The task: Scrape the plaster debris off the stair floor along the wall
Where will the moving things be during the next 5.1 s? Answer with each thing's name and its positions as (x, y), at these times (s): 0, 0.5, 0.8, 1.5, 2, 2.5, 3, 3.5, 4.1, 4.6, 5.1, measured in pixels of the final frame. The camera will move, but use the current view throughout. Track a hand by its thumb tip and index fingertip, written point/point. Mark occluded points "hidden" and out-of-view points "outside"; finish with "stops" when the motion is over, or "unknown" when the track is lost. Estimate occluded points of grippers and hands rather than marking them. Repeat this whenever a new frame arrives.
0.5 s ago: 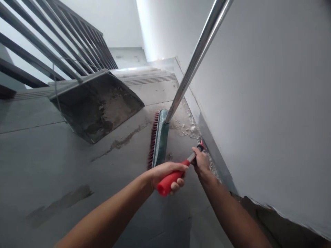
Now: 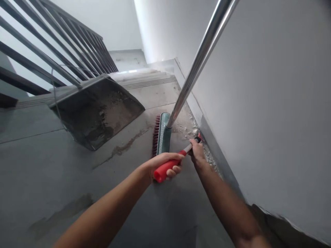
red-handled scraper: (183, 153) (189, 158) outside outside outside outside outside outside outside outside outside
left hand: (184, 159)/(183, 166) (188, 164)/(188, 175) outside outside outside outside outside outside outside outside outside
right hand: (192, 141)/(195, 147) (194, 141)/(198, 148) (209, 220)/(214, 227) (224, 221)/(226, 221) (238, 229)/(241, 226) (238, 234)/(241, 230) (233, 217)/(235, 214) unknown

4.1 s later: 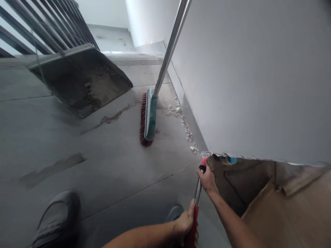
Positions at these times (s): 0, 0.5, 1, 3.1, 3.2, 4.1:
red-handled scraper: (197, 203) (197, 201) (200, 203) hidden (205, 211) (200, 207)
left hand: (188, 196)/(198, 224) (190, 196)/(198, 223) (191, 202)/(200, 231) (198, 209)/(195, 224) (198, 208)/(195, 223) (196, 205)/(193, 221)
right hand: (198, 167)/(200, 167) (198, 167)/(200, 165) (203, 173)/(205, 172) unknown

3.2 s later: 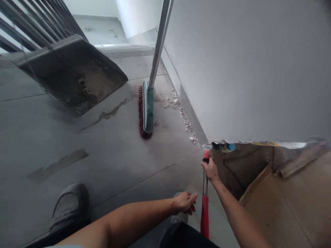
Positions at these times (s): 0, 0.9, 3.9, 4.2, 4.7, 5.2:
red-handled scraper: (205, 194) (200, 190) (189, 146) (185, 146) (180, 147) (160, 169)
teal broom with red bristles and metal handle: (147, 105) (147, 105) (147, 105) (136, 115) (90, 128) (68, 130)
left hand: (198, 191)/(196, 204) (196, 189)/(194, 203) (151, 51)/(141, 40) (155, 46)/(147, 56) unknown
right hand: (202, 161)/(204, 161) (200, 159)/(202, 159) (185, 145)/(187, 145) unknown

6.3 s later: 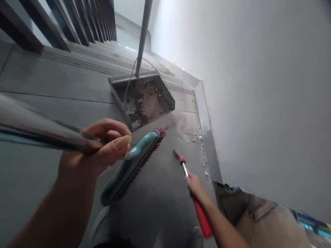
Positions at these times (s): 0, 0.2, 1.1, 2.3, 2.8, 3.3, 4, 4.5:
red-handled scraper: (191, 187) (193, 181) (188, 180) (175, 192) (177, 186) (183, 190) (132, 194) (114, 214)
teal broom with red bristles and metal handle: (132, 163) (123, 172) (107, 180) (15, 187) outside (152, 186) outside outside
left hand: (128, 140)/(126, 137) (116, 144)/(115, 142) (87, 146)/(85, 146) unknown
right hand: (187, 178)/(184, 172) (189, 172)/(186, 166) (182, 168)/(180, 161) (170, 178)/(169, 171) (173, 184)/(172, 174) (179, 187)/(178, 177) (126, 194)/(123, 179) (106, 210)/(102, 191)

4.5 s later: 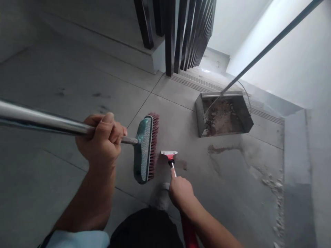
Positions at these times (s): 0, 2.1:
red-handled scraper: (178, 190) (229, 227)
teal broom with red bristles and metal handle: (144, 146) (203, 164)
left hand: (114, 119)/(109, 130) (224, 145)/(214, 146)
right hand: (175, 183)/(174, 168) (230, 219)/(228, 207)

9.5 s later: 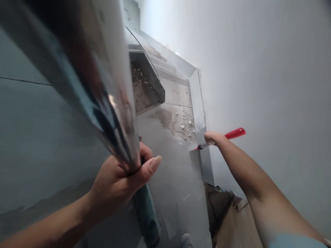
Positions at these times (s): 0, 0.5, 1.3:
red-handled scraper: (215, 141) (211, 203) (215, 173)
teal broom with red bristles and metal handle: (144, 203) (152, 192) (165, 214)
left hand: (156, 160)/(149, 173) (152, 154)/(144, 171) (166, 174)/(156, 187)
right hand: (207, 141)/(210, 140) (210, 198)/(207, 188) (207, 170)/(205, 163)

